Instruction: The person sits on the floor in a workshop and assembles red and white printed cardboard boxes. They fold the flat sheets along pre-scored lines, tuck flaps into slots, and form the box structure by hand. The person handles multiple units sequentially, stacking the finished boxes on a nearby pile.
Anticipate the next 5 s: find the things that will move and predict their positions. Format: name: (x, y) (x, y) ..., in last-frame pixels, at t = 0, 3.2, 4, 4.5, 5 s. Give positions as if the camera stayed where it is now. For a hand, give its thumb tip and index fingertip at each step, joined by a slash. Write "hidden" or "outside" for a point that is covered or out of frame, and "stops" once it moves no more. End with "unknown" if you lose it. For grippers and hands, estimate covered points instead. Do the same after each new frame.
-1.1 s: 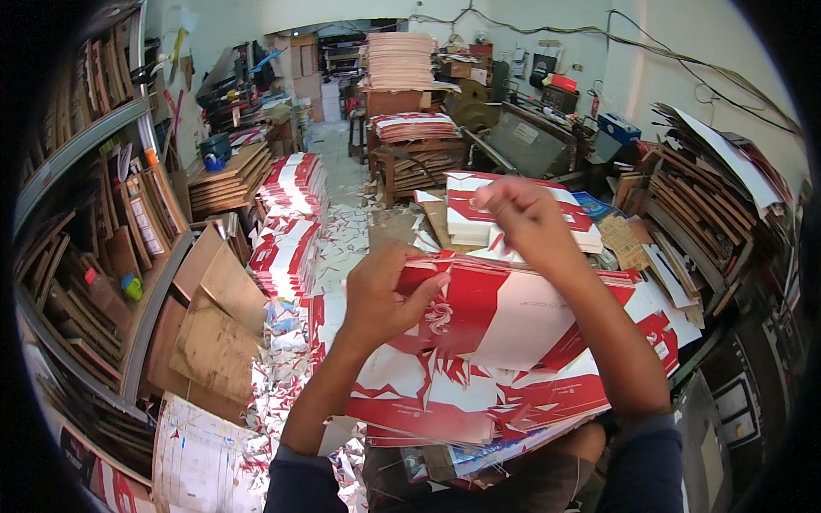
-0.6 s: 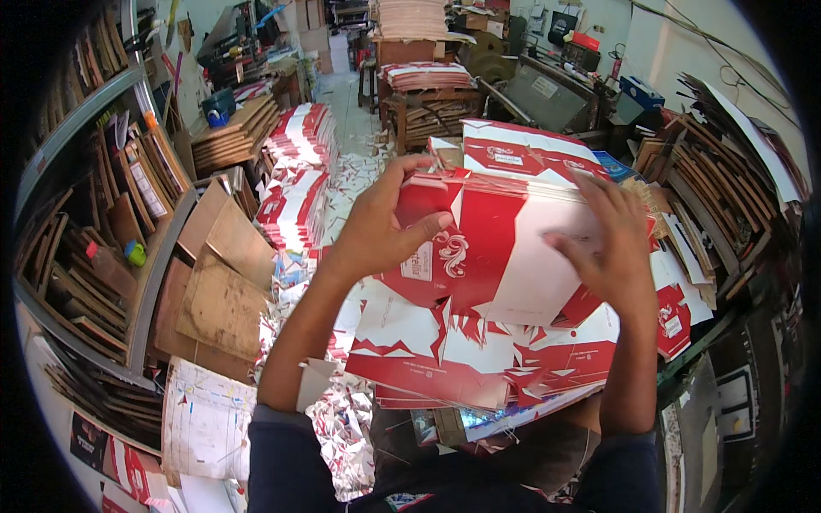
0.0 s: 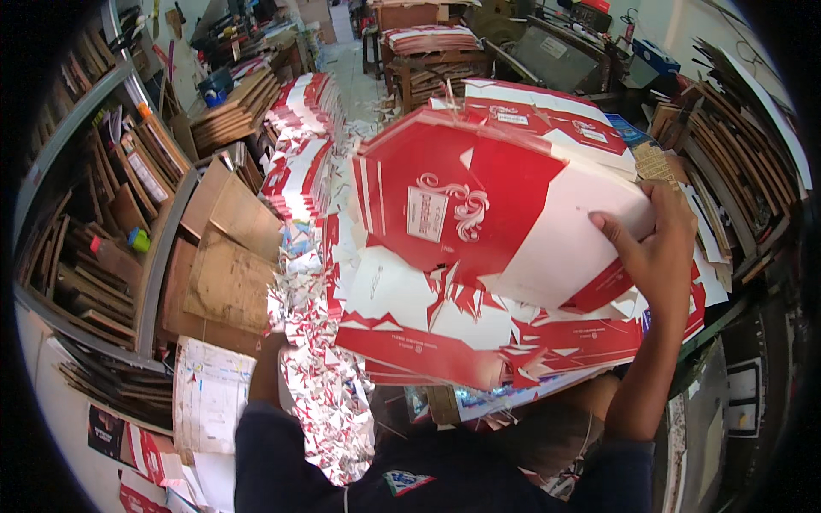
stack of red and white box blanks: (494, 212) (541, 201) (586, 105) (528, 169) (529, 168)
left hand: (294, 342)/(285, 328) (395, 478)/(395, 477) (459, 250)/(380, 163) (436, 238)/(412, 189) (340, 168)/(390, 158)
right hand: (603, 222)/(642, 195) (629, 176)/(654, 138) (671, 198)/(656, 180) (585, 245)/(599, 220) (585, 263)/(601, 235)

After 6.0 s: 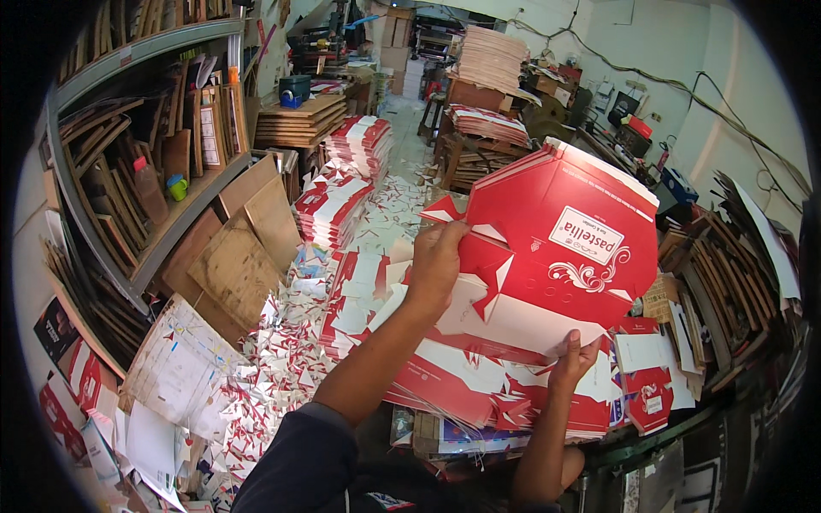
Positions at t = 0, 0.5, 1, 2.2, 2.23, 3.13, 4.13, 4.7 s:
stack of red and white box blanks: (549, 250) (554, 261) (548, 250) (537, 261) (537, 261) (547, 252) (517, 218) (534, 297)
left hand: (460, 221)/(477, 227) (385, 207)/(414, 211) (473, 269)/(470, 257) (445, 288)/(450, 271) (443, 290)/(449, 273) (488, 291)/(469, 277) (446, 290)/(436, 264) (481, 289)/(430, 198)
right hand: (577, 332)/(590, 315) (577, 336)/(588, 318) (575, 334)/(590, 317) (566, 332)/(577, 316) (566, 332)/(577, 316) (568, 330)/(581, 315) (595, 297)/(605, 271) (582, 310)/(607, 285)

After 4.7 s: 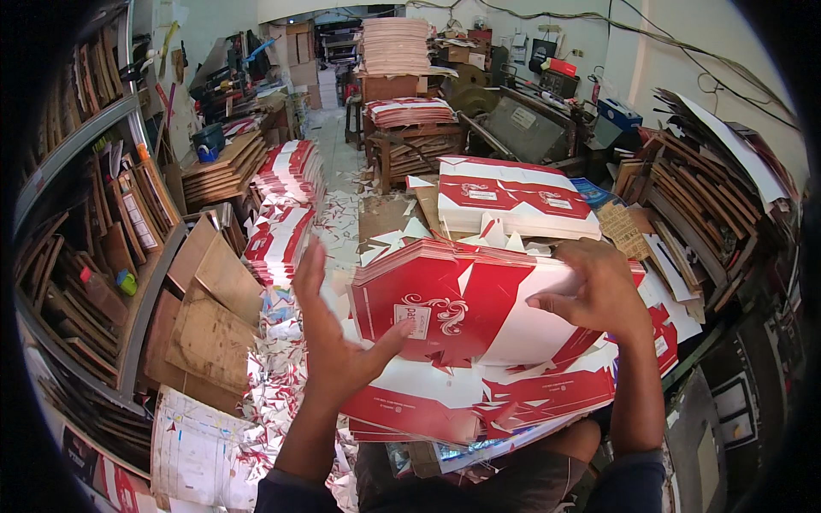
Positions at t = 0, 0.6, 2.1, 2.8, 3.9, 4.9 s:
stack of red and white box blanks: (477, 305) (490, 303) (505, 320) (504, 315) (499, 287) (505, 312)
left hand: (409, 322)/(319, 246) (442, 283)/(417, 255) (434, 277)/(410, 260) (436, 283)/(404, 269) (417, 271)/(396, 252) (437, 276)/(411, 258)
right hand: (537, 303)/(560, 266) (443, 274)/(460, 253) (452, 244)/(464, 248) (446, 249)/(463, 257) (280, 330)/(292, 222) (514, 206)/(506, 224)

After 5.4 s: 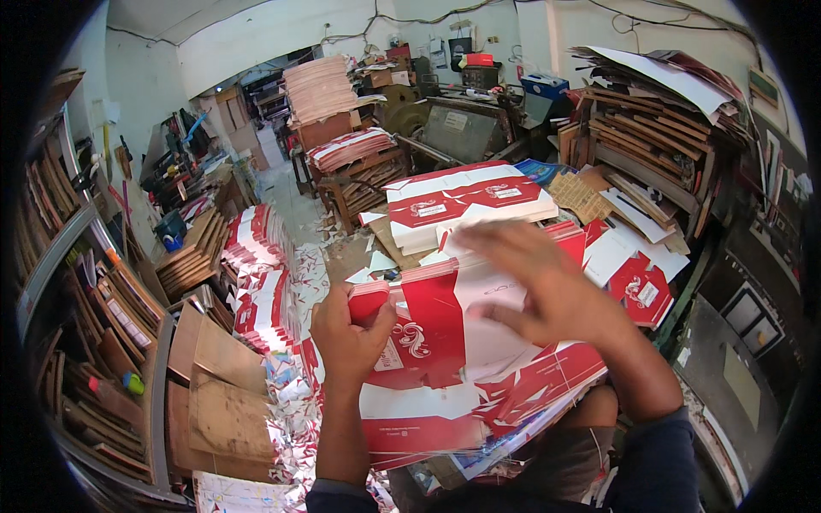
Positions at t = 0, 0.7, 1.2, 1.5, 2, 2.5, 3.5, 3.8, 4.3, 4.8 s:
stack of red and white box blanks: (459, 314) (464, 318) (493, 325) (491, 309) (464, 296) (464, 292) (490, 299) (496, 305) (500, 324) (498, 317)
left hand: (389, 304)/(358, 293) (483, 288)/(455, 267) (492, 316)/(462, 286) (491, 306)/(462, 269) (439, 286)/(411, 249) (503, 277)/(471, 230) (498, 277)/(472, 253) (482, 291)/(451, 267) (486, 316)/(438, 288) (485, 316)/(438, 288)
right hand: (477, 324)/(457, 254) (510, 283)/(505, 256) (530, 300)/(521, 289) (601, 277)/(583, 208) (533, 293)/(531, 257) (527, 292)/(526, 267) (544, 295)/(532, 287) (543, 323)/(528, 312) (535, 351)/(524, 343) (539, 343)/(533, 330)

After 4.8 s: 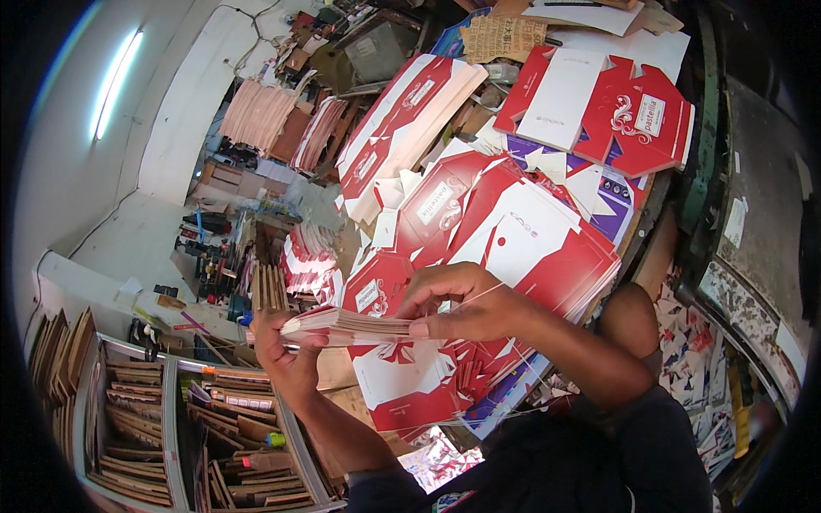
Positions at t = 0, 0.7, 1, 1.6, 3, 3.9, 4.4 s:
stack of red and white box blanks: (346, 330) (346, 319) (338, 329) (335, 300) (288, 321) (256, 334) (270, 341)
bunch of cardboard trim strips: hidden (404, 295) (403, 276) (732, 178) hidden hidden hidden
left hand: (329, 338)/(297, 323) (334, 336)/(302, 325) (351, 341)/(309, 328) (336, 287)/(303, 282) (219, 317)/(218, 310) (180, 329)/(181, 336) (197, 333)/(201, 346)
right hand: (414, 333)/(400, 320) (409, 310)/(409, 303) (444, 252)/(446, 269) (772, 162)/(751, 177) (430, 299)/(420, 276) (346, 340)/(360, 321) (349, 320)/(360, 311)

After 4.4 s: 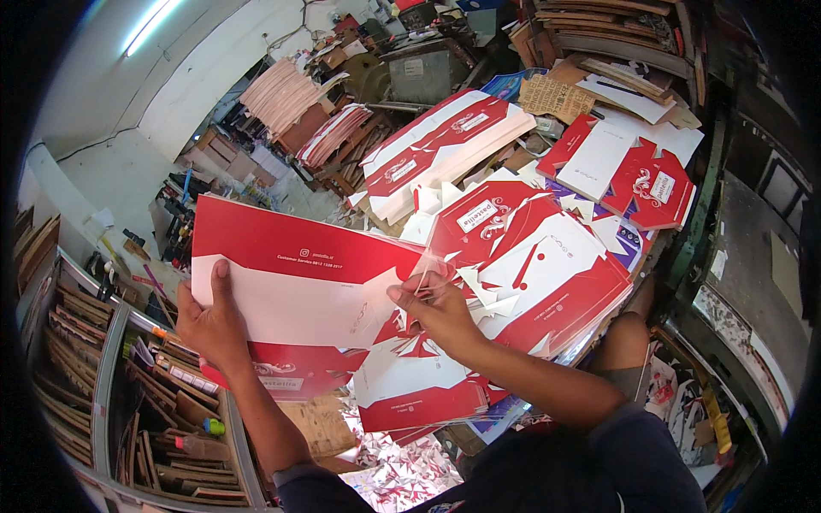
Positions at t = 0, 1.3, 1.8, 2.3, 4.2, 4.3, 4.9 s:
stack of red and white box blanks: (305, 295) (323, 285) (406, 271) (394, 263) (364, 319) (355, 328) (294, 479)
left hand: (218, 259)/(209, 280) (302, 250)/(264, 258) (328, 298)/(273, 244) (270, 326)/(261, 316) (319, 308)/(274, 298) (314, 313)/(268, 306) (250, 478)/(221, 493)
right hand: (396, 295)/(404, 291) (439, 304)/(434, 279) (496, 284)/(494, 250) (473, 274)/(478, 238) (481, 277)/(475, 273) (490, 265)/(483, 261) (270, 418)/(264, 412)

